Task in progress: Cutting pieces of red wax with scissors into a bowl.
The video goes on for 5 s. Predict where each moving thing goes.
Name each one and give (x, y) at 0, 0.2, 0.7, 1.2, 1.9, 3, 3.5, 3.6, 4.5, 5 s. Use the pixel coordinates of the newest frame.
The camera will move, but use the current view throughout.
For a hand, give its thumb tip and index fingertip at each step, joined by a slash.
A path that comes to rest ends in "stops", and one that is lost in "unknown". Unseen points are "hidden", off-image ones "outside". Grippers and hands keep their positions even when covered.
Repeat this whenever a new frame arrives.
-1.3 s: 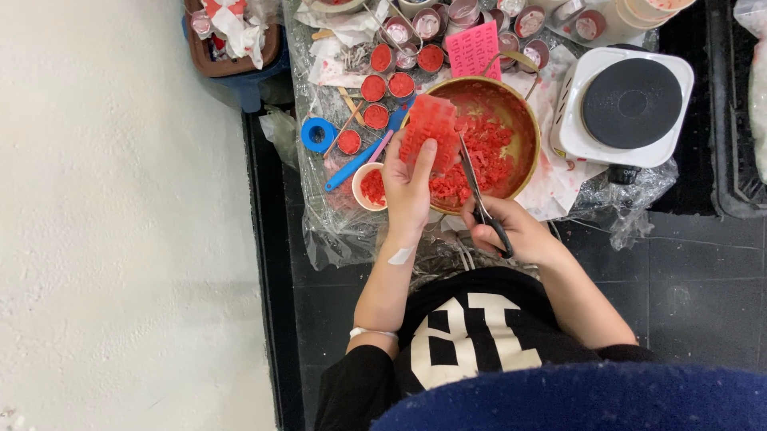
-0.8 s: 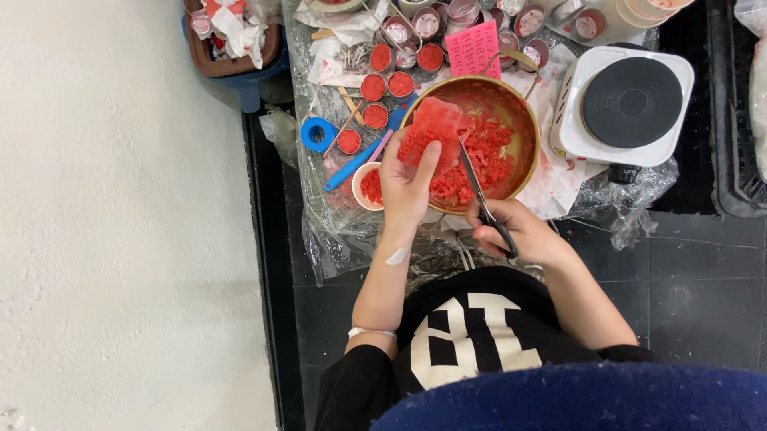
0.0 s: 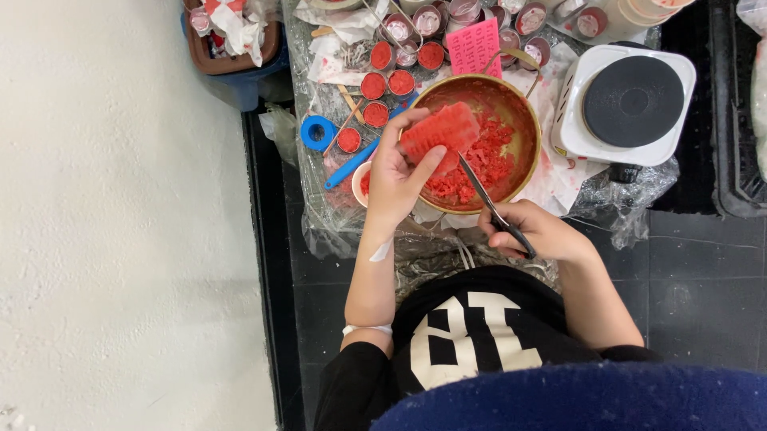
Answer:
black-handled scissors: (494, 212) (495, 212) (494, 216) (494, 215) (495, 207) (501, 208) (503, 203) (501, 205) (518, 180) (516, 177)
red wax slab: (440, 136) (444, 135) (458, 146) (466, 143) (478, 133) (475, 146) (478, 140) (479, 138) (486, 173) (489, 169)
left hand: (441, 152)/(424, 112) (445, 151)/(426, 114) (453, 153)/(450, 131) (461, 143)/(459, 110) (456, 161)/(450, 144) (447, 163)/(451, 150) (460, 160)/(452, 144) (458, 161)/(452, 146) (380, 182)/(372, 174) (473, 183)/(483, 169)
right hand: (492, 243)/(499, 240) (491, 241)/(499, 239) (495, 250)/(502, 245) (495, 247)/(502, 242) (484, 235)/(499, 232) (496, 241)/(503, 235) (489, 233)/(505, 226) (492, 236)/(503, 227) (506, 208)/(509, 208) (505, 205)/(504, 205)

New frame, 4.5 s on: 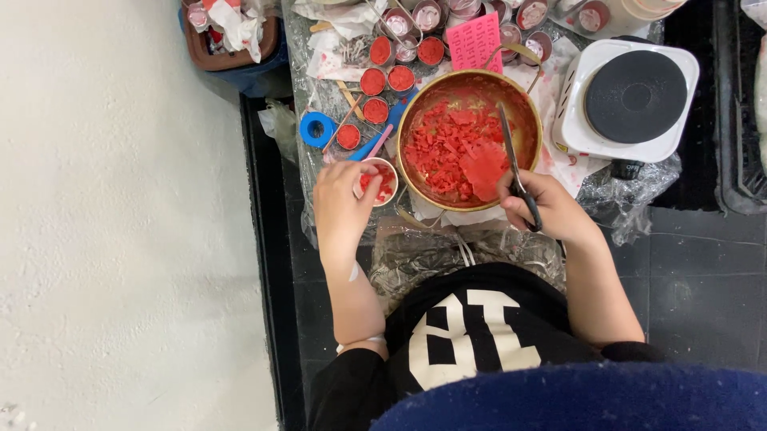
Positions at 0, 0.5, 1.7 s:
black-handled scissors: (516, 176) (514, 173) (492, 197)
red wax slab: (484, 169) (488, 164) (450, 135)
left hand: (378, 179)/(370, 171) (471, 179)/(481, 165) (459, 160)/(438, 135)
right hand: (504, 203)/(507, 204) (503, 200)/(503, 201) (484, 230)/(485, 224)

